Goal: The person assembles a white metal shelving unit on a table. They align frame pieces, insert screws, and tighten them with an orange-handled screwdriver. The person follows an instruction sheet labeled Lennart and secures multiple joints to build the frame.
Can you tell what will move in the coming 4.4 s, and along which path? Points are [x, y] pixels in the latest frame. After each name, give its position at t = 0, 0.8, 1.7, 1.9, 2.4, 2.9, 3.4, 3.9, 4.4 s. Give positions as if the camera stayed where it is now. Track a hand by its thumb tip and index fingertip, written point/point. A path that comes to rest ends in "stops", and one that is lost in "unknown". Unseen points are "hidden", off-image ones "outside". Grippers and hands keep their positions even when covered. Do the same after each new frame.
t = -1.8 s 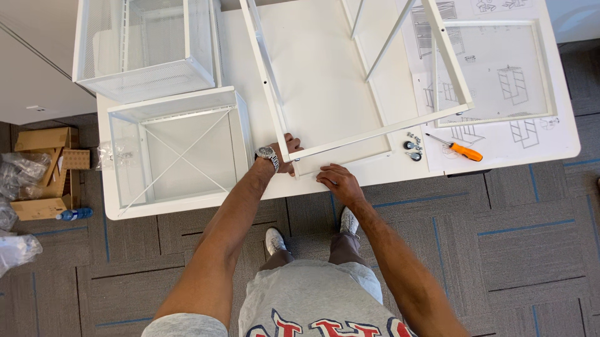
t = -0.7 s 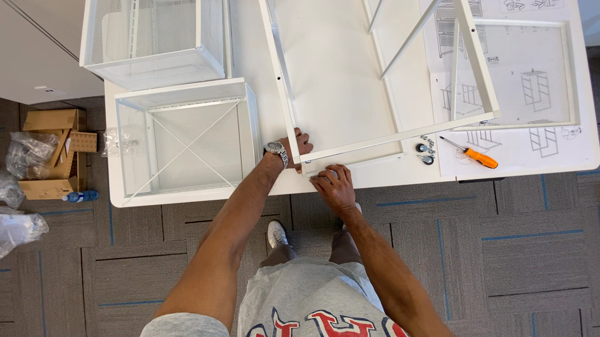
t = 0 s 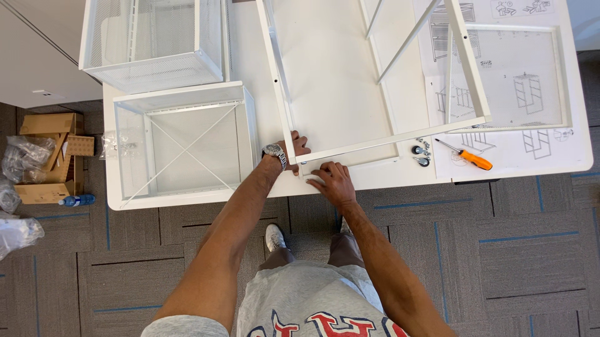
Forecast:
orange-handled screwdriver: [465, 154] [465, 154] [449, 154] [411, 155] [407, 156] [410, 157] [413, 158] [327, 206] [320, 203]
right hand: [308, 178]/[314, 172] [308, 185]/[311, 166] [446, 159]/[448, 153] [409, 160]/[411, 156] [404, 160]/[406, 157] [406, 160]/[407, 158] [409, 160]/[413, 155] [324, 216]/[330, 205] [317, 213]/[323, 202]

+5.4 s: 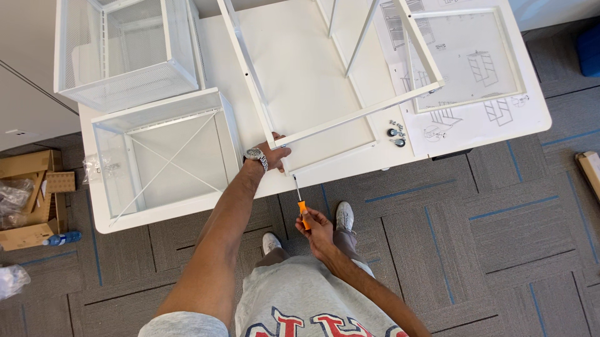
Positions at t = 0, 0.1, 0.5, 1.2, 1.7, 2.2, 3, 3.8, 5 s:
left hand: [293, 161]/[286, 152] [291, 158]/[284, 148] [287, 160]/[282, 151] [280, 173]/[282, 160] [287, 172]/[285, 157] [280, 167]/[282, 157] [281, 168]/[283, 157] [283, 168]/[285, 157] [284, 176]/[283, 163]
right hand: [303, 210]/[303, 210] [307, 209]/[303, 209] [307, 209]/[310, 208] [315, 206]/[313, 205] [311, 209]/[312, 209] [312, 207]/[300, 220] [313, 205]/[303, 210] [310, 206]/[300, 206] [305, 205]/[311, 195]

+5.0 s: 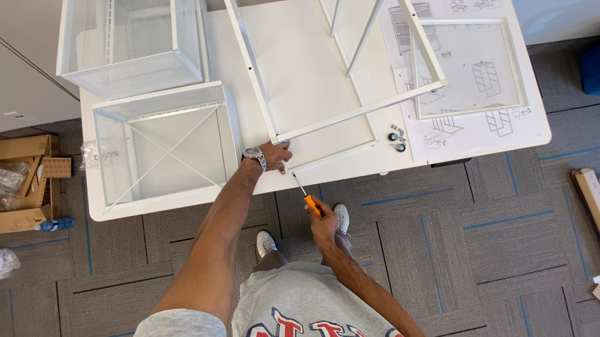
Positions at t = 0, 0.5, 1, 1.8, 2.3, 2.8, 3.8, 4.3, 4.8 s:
right hand: [305, 205]/[311, 194] [312, 204]/[309, 200] [313, 200]/[298, 203] [300, 205]/[307, 205] [310, 201]/[300, 203] [311, 200]/[310, 200] [307, 202]/[314, 200] [314, 196]/[304, 203] [310, 199]/[318, 198]

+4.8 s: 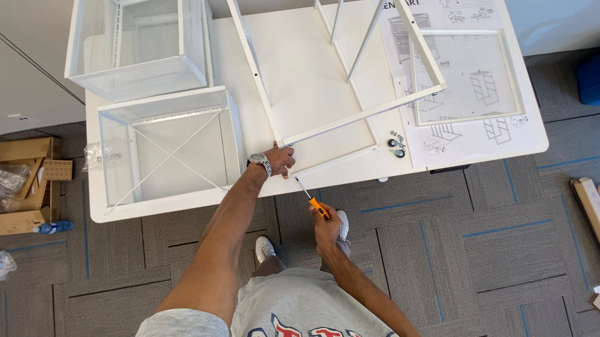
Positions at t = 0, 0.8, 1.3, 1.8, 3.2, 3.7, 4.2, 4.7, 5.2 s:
right hand: [310, 205]/[318, 204] [313, 202]/[304, 212] [307, 206]/[313, 204] [309, 205]/[301, 211] [299, 208]/[302, 207] [303, 203]/[291, 207] [306, 204]/[309, 200] [305, 204]/[307, 202] [308, 208]/[306, 206]

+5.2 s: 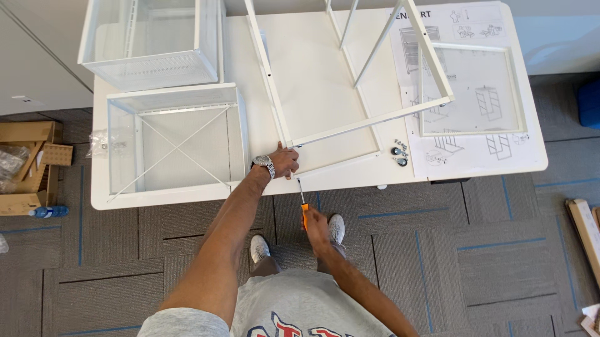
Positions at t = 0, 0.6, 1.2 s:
left hand: [291, 177]/[293, 171] [285, 164]/[291, 155] [286, 157]/[284, 158]

